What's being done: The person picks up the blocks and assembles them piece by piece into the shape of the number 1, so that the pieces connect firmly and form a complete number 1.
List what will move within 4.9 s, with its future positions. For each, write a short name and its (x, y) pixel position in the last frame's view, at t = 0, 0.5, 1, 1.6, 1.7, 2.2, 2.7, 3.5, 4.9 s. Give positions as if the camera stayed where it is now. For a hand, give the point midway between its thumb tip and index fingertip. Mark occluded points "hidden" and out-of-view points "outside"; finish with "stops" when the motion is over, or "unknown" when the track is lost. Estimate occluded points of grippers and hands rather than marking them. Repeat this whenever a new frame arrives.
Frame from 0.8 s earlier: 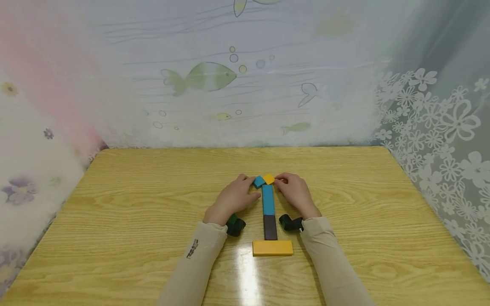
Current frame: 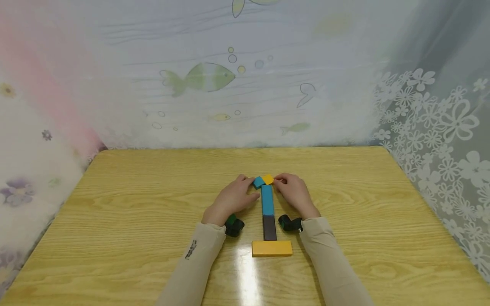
small green square block: (231, 218) (231, 218) (231, 218) (231, 218) (231, 218) (231, 218) (232, 214) (234, 206) (238, 195)
left hand: (256, 186) (255, 185) (246, 188) (243, 200) (242, 203) (236, 213) (234, 215) (236, 210) (237, 197)

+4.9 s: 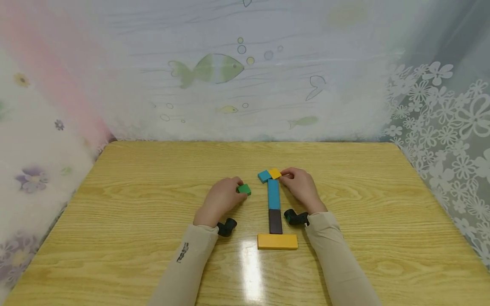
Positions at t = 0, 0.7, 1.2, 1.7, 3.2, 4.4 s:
small green square block: (244, 189) (248, 185) (253, 183) (255, 183) (258, 182) hidden
left hand: (243, 191) (245, 186) (248, 184) (250, 183) (252, 182) unknown

